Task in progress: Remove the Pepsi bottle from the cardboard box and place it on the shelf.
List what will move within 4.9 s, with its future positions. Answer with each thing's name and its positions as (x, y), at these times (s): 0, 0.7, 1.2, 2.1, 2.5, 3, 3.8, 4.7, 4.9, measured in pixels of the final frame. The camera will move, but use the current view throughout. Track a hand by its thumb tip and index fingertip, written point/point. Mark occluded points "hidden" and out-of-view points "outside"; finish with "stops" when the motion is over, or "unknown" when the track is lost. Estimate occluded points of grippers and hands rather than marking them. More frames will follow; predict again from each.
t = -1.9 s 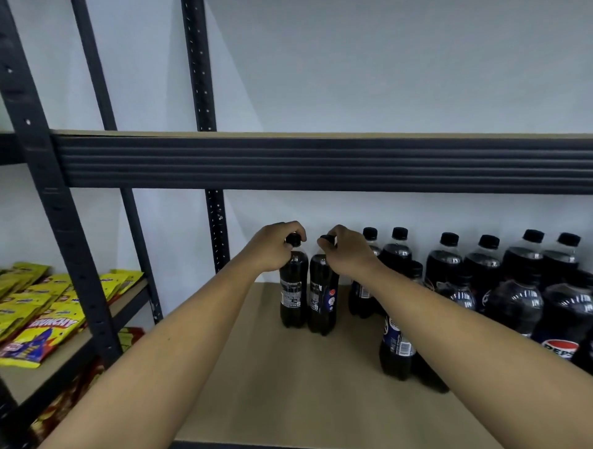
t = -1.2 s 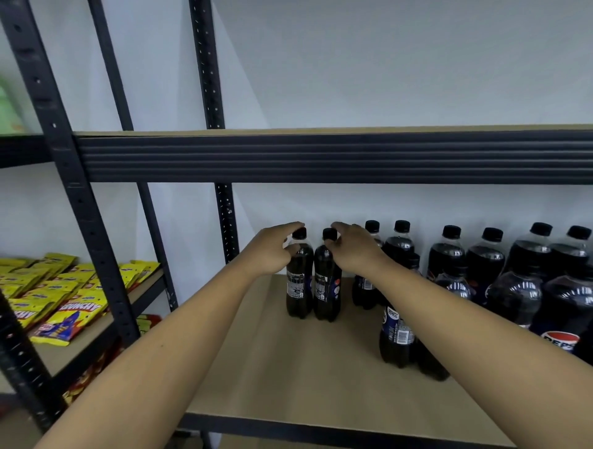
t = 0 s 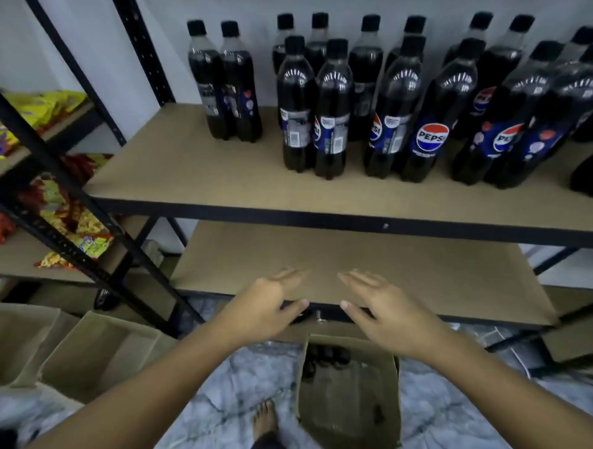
Pepsi bottle: (309, 369) (309, 369) (309, 369) (324, 383) (318, 350) (267, 257) (130, 112) (143, 103) (141, 104)
Pepsi bottle: (341, 356) (341, 356) (341, 356) (340, 377) (347, 342) (321, 250) (159, 111) (172, 102) (173, 103)
left hand: (306, 298)/(306, 264) (333, 381)/(325, 363) (316, 378)/(305, 361) (324, 389)/(323, 374) (319, 351)/(321, 331) (264, 222)/(273, 202) (91, 42)/(99, 35) (109, 47)/(96, 17) (116, 69)/(93, 25)
right hand: (343, 298)/(339, 266) (362, 383)/(363, 367) (341, 363)/(345, 346) (343, 379)/(342, 370) (349, 333)/(348, 323) (315, 199)/(314, 194) (117, 31)/(140, 49) (135, 45)/(151, 43) (143, 65)/(150, 40)

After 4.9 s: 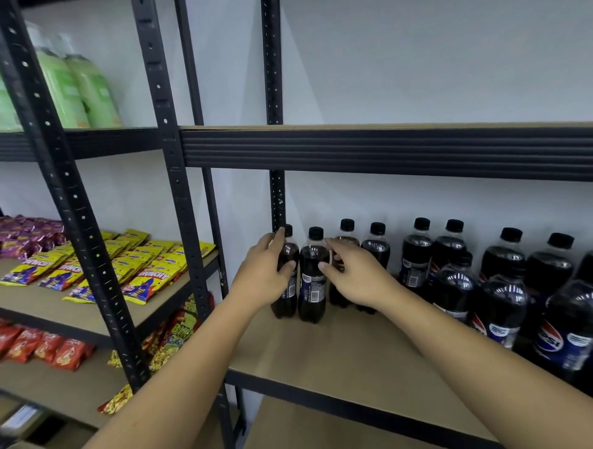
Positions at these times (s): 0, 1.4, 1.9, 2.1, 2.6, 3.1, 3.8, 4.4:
Pepsi bottle: outside outside outside outside outside outside outside (403, 367)
Pepsi bottle: outside outside outside outside outside outside outside (452, 383)
left hand: (292, 261)/(281, 228) outside outside outside outside outside outside (415, 314)/(434, 304)
right hand: (321, 263)/(323, 241) outside outside outside outside outside outside (460, 311)/(454, 307)

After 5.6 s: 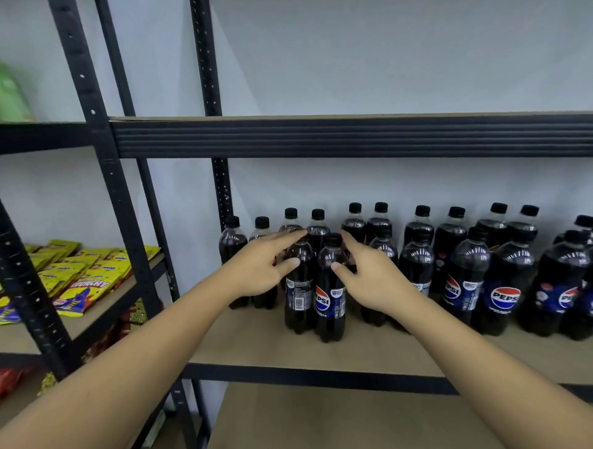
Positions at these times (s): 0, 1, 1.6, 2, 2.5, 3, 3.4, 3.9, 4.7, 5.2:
left hand: (295, 261)/(305, 229) outside/(429, 441) outside outside outside outside outside outside outside outside
right hand: (334, 263)/(338, 231) outside outside outside outside outside outside outside outside outside

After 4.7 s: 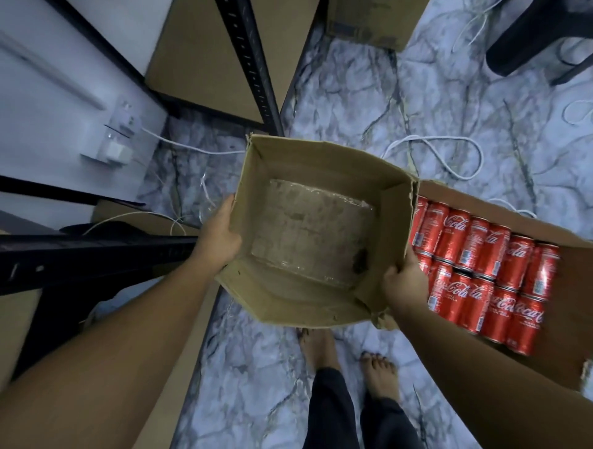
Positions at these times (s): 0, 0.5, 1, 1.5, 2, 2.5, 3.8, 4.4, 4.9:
open cardboard box: (317, 233) (314, 237) (314, 247) stops
left hand: (232, 232)/(239, 195) (247, 245)/(230, 209) (258, 314)/(221, 269) unknown
right hand: (396, 271)/(405, 241) (379, 260)/(391, 237) (356, 297)/(342, 243) unknown

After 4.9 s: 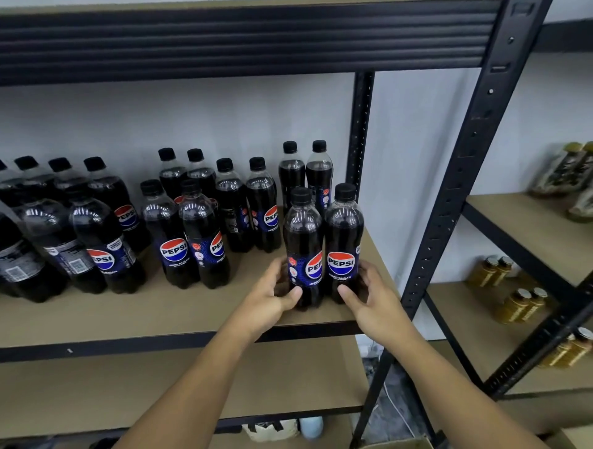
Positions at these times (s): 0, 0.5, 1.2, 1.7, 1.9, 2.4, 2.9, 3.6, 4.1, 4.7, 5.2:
Pepsi bottle: (233, 206) (233, 206) (233, 206) (233, 206) (233, 206) (233, 206) (239, 209) (287, 210) (288, 213) (289, 210) (288, 199)
Pepsi bottle: (263, 205) (263, 205) (263, 205) (263, 205) (263, 205) (263, 205) (269, 205) (322, 191) (322, 193) (324, 194) (320, 184)
left hand: (303, 293)/(300, 259) (299, 294)/(295, 261) (300, 296)/(296, 261) (288, 267)/(271, 221) (271, 220)/(267, 180) (236, 172)/(236, 145) (240, 175)/(248, 167) (285, 176)/(304, 164) (294, 182)/(305, 171) (300, 182)/(305, 170) (300, 207)/(311, 178)
right hand: (340, 288)/(350, 259) (338, 292)/(350, 258) (341, 296)/(348, 263) (356, 260)/(362, 209) (334, 205)/(322, 169) (247, 160)/(247, 150) (261, 168)/(265, 162) (309, 169)/(319, 167) (319, 170)/(321, 171) (312, 169)/(318, 158) (322, 217)/(319, 180)

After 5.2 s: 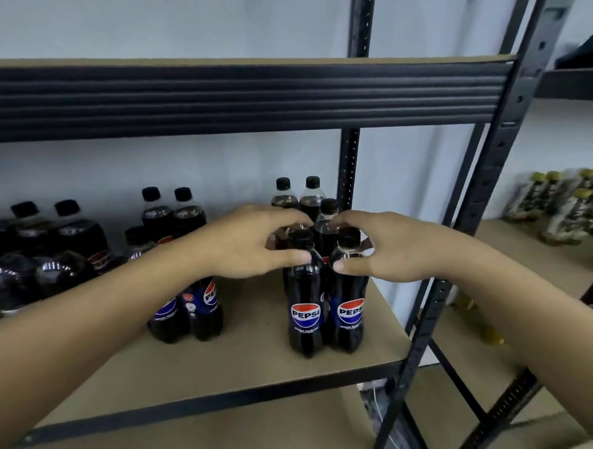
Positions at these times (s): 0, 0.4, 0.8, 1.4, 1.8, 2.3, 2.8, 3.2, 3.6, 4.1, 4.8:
Pepsi bottle: (158, 296) (158, 296) (158, 296) (158, 296) (158, 296) (133, 294) (154, 301) (167, 315) (190, 304) (204, 298) (214, 298)
Pepsi bottle: (201, 296) (201, 296) (201, 296) (201, 296) (201, 296) (185, 289) (211, 294) (227, 303) (246, 292) (255, 293) (265, 291)
left hand: (310, 256)/(317, 222) (313, 284)/(315, 226) (313, 280)/(309, 221) (264, 254)/(258, 205) (137, 260)/(133, 215) (141, 246)/(148, 216) (161, 254)/(168, 237) (170, 261)/(184, 238) (187, 352)/(193, 310) (188, 362)/(190, 329) (194, 364)/(201, 326)
right hand: (334, 265)/(325, 224) (347, 270)/(334, 232) (344, 262)/(331, 227) (298, 231)/(283, 195) (175, 251)/(167, 212) (154, 244)/(160, 224) (193, 244)/(196, 239) (197, 258)/(220, 249) (222, 331)/(236, 291) (233, 364)/(249, 320) (247, 363)/(265, 320)

